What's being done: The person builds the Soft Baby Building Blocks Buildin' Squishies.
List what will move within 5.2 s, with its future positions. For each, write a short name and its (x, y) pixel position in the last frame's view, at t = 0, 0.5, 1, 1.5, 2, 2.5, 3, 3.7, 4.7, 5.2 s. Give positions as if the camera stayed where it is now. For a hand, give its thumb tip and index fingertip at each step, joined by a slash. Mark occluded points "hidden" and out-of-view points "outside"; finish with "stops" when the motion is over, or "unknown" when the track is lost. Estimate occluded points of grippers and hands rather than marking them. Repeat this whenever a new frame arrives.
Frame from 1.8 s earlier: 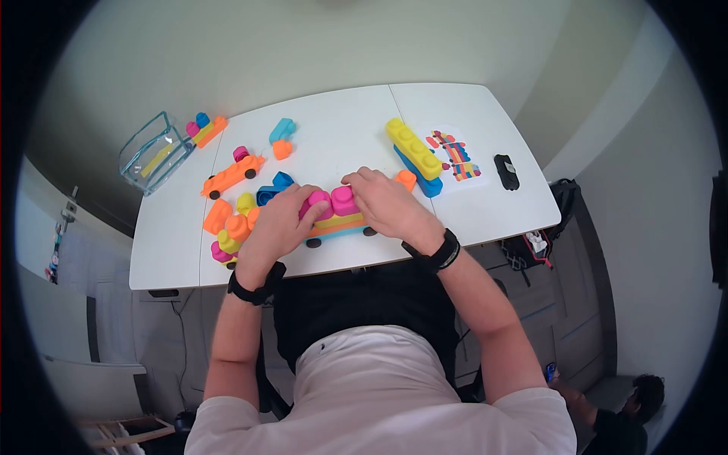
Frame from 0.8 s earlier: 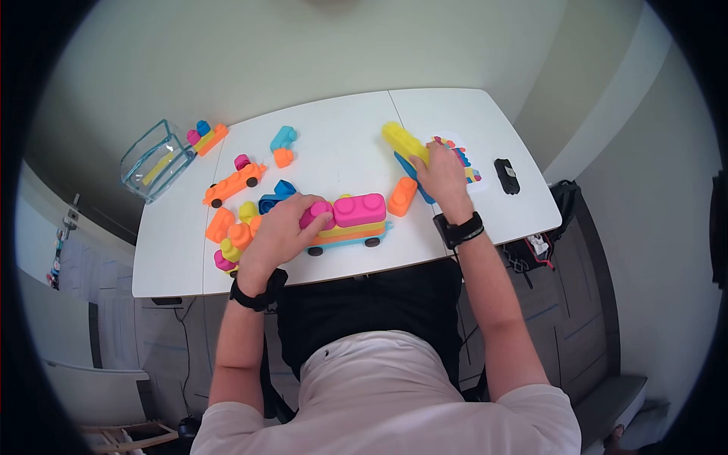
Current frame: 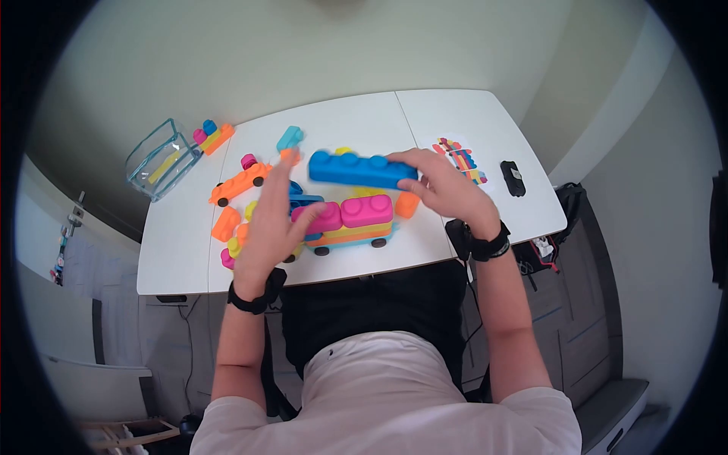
long blue four-stud block: (362, 171) (339, 202) (336, 198) (340, 201) (337, 206) (364, 200) (369, 202) (353, 210) (349, 210) (347, 211)
small orange one-stud block: (290, 156) (290, 156) (290, 156) (290, 156) (290, 156) (290, 156) (287, 158) (282, 175) (296, 207) (306, 210)
left hand: (324, 202)/(303, 155) (297, 219)/(295, 187) (297, 216)/(294, 186) (295, 213)/(294, 187) (294, 215)/(291, 195) (232, 242)/(236, 222) (282, 160)/(282, 145) (279, 193)/(270, 170) (296, 222)/(311, 186) (271, 222)/(277, 174)
right hand: (402, 179)/(391, 155) (381, 207)/(365, 181) (384, 194)/(372, 172) (387, 186)/(380, 177) (382, 193)/(379, 183) (407, 195)/(405, 175) (411, 199)/(411, 179) (396, 210)/(401, 187) (383, 212)/(389, 188) (380, 212)/(387, 189)

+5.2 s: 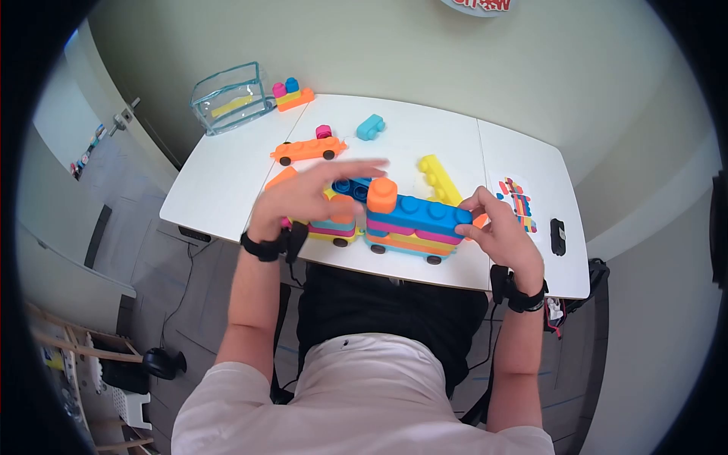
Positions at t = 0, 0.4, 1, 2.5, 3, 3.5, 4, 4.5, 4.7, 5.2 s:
light blue wagon with stacked blocks: (409, 241) (409, 241) (409, 241) (409, 241) (353, 232) (341, 232) (342, 228) (341, 232) (340, 231) (296, 220)
long blue four-stud block: (421, 214) (448, 219) (457, 220) (439, 214) (349, 201) (337, 201) (336, 199) (337, 208) (330, 206) (284, 192)
small orange one-stud block: (382, 195) (382, 195) (382, 195) (382, 195) (305, 183) (290, 181) (273, 178) (280, 179) (277, 179) (241, 172)
orange wheeled wagon base: (308, 150) (309, 151) (316, 154) (556, 190) (457, 204) (406, 249) (398, 251) (395, 251) (392, 251) (366, 245)
yellow wagon with stacked blocks: (332, 224) (332, 224) (332, 224) (349, 226) (278, 204) (249, 195) (249, 195) (252, 195) (253, 193) (225, 184)
left hand: (354, 198)/(378, 155) (288, 159)/(282, 140) (297, 164)/(291, 149) (344, 224)/(352, 194) (263, 199)/(272, 173) (344, 210)/(350, 175) (339, 219)/(348, 190) (341, 227)/(353, 199) (339, 228)/(350, 200) (311, 215)/(307, 189)
right hand: (456, 226)/(469, 207) (484, 229)/(493, 213) (493, 229)/(502, 215) (543, 198)/(570, 160) (462, 228)/(462, 183) (420, 267)/(420, 247) (407, 268)/(410, 246) (407, 268)/(403, 242) (406, 268)/(402, 242) (388, 262)/(387, 243)

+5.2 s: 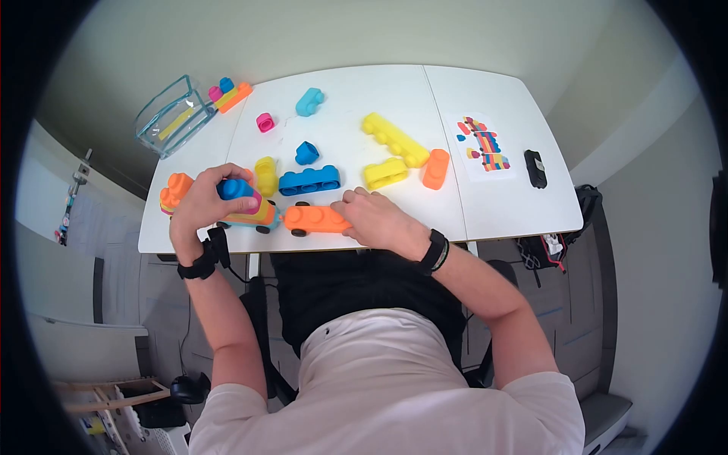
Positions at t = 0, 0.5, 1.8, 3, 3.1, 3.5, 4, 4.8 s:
long blue four-stud block: (233, 189) (227, 195) stops
yellow wagon with stacked blocks: (168, 201) (189, 212) stops
blue three-stud block: (309, 181) (309, 181) (309, 181) (309, 181) (309, 181) (312, 189) (308, 188) (288, 205)
left hand: (254, 205)/(246, 180) (147, 161)/(156, 179) (168, 177)/(155, 163) (234, 208)/(229, 183) (232, 208)/(228, 184) (231, 208)/(227, 183) stops
right hand: (349, 231)/(344, 212) (343, 228)/(333, 211) (392, 160)/(380, 144) (340, 194)/(339, 165) (334, 204)/(328, 168) (345, 197)/(344, 165) (347, 201)/(332, 184) (332, 199)/(323, 189)

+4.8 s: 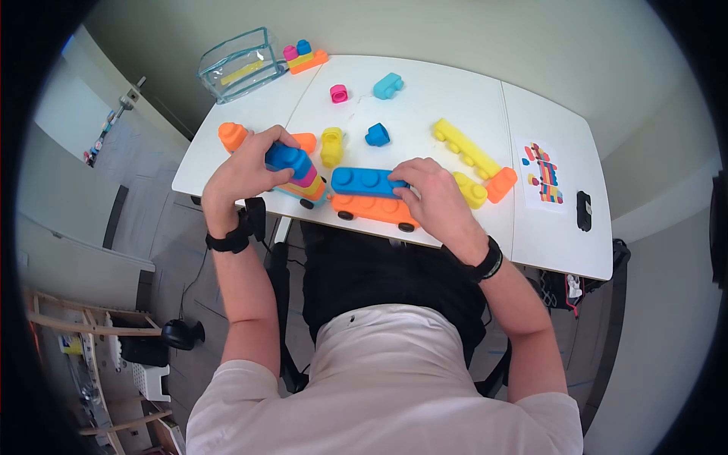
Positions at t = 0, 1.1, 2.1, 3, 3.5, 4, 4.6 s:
light blue wagon with stacked blocks: (303, 188) (288, 185) (290, 186) (291, 164) (275, 163) stops
long blue four-stud block: (283, 157) (268, 157) (269, 155) (282, 134) (275, 136) stops
orange wheeled wagon base: (375, 209) (375, 209) (375, 209) (375, 209) (381, 210) (403, 187) (395, 191)
blue three-stud block: (367, 182) (344, 196) (346, 187) (346, 187) (369, 188) (391, 173) hidden
orange two-stud block: (303, 142) (303, 142) (302, 133) (382, 79) (437, 123) (438, 138) (403, 168)
left hand: (288, 173)/(291, 145) (271, 173)/(278, 146) (270, 173)/(279, 146) (292, 142)/(292, 120) (361, 186)/(385, 149) (391, 181)/(395, 157) (400, 188)/(417, 145)
right hand: (400, 188)/(395, 175) (376, 204)/(369, 194) (307, 152)/(310, 124) (372, 90)/(395, 93) (434, 122)/(439, 138) (435, 144)/(440, 155) (421, 160)/(415, 169)

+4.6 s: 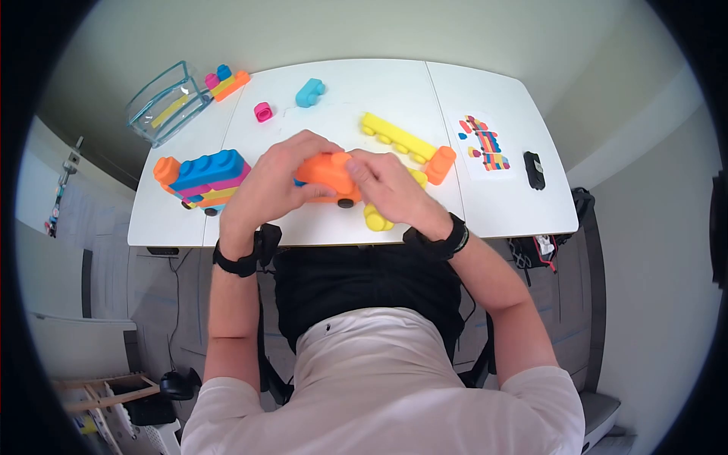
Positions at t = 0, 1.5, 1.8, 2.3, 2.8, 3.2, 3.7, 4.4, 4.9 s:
orange two-stud block: (328, 173) (292, 157) (302, 178) (309, 181) (311, 180) (296, 163) (296, 172) stops
orange two-stud block: (440, 165) (440, 165) (440, 165) (440, 165) (440, 165) (440, 165) (437, 170) (335, 171) (334, 172)
small yellow one-stud block: (378, 218) (363, 189) (347, 173) (353, 179) (353, 182) (343, 192) stops
left hand: (330, 193)/(337, 147) (302, 177)/(294, 139) (302, 197)/(303, 160) (305, 203)/(307, 170) (309, 199)/(309, 166) (297, 184)/(296, 149) (290, 189)/(299, 156) (302, 187)/(301, 164) (294, 189)/(301, 162)
right hand: (344, 161)/(344, 170) (373, 194)/(358, 181) (355, 175)/(353, 159) (355, 179)/(349, 165) (350, 182)/(343, 166) (379, 159)/(384, 142) (429, 157)/(449, 145) (354, 179)/(347, 164) (353, 176)/(344, 163)

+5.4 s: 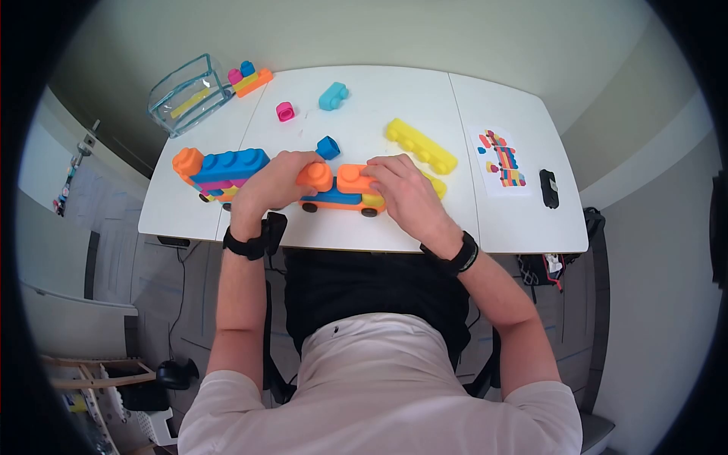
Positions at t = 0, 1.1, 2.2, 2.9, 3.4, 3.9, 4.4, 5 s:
orange two-stud block: (315, 176) (327, 178) (326, 189) (326, 189) (326, 189) hidden hidden hidden
orange two-stud block: (357, 179) (358, 184) (374, 192) stops
yellow two-stud block: (436, 187) (436, 187) (373, 172) (318, 173) (325, 175) (354, 181) stops
small yellow one-stud block: (404, 198) (404, 198) (404, 198) (413, 168) (375, 145) (344, 128) (319, 115) (438, 173)
small blue one-stud block: (328, 148) (328, 148) (328, 148) (328, 148) (325, 144) (297, 113) (312, 124) (414, 145)
small pink one-stud block: (286, 111) (286, 111) (286, 111) (286, 111) (286, 111) (286, 111) (310, 117) (380, 160)
left hand: (310, 190)/(319, 162) (348, 176)/(338, 174) (361, 189)/(375, 138) (307, 182)/(327, 153) (306, 182)/(331, 154) (325, 189)/(354, 158) (322, 193)/(352, 162) (351, 202)/(348, 168)
right hand: (373, 184)/(367, 170) (377, 208)/(372, 174) (394, 191)/(396, 120) (418, 179)/(411, 161) (332, 151)/(329, 134) (308, 122)/(297, 107) (321, 132)/(318, 118) (411, 137)/(424, 151)

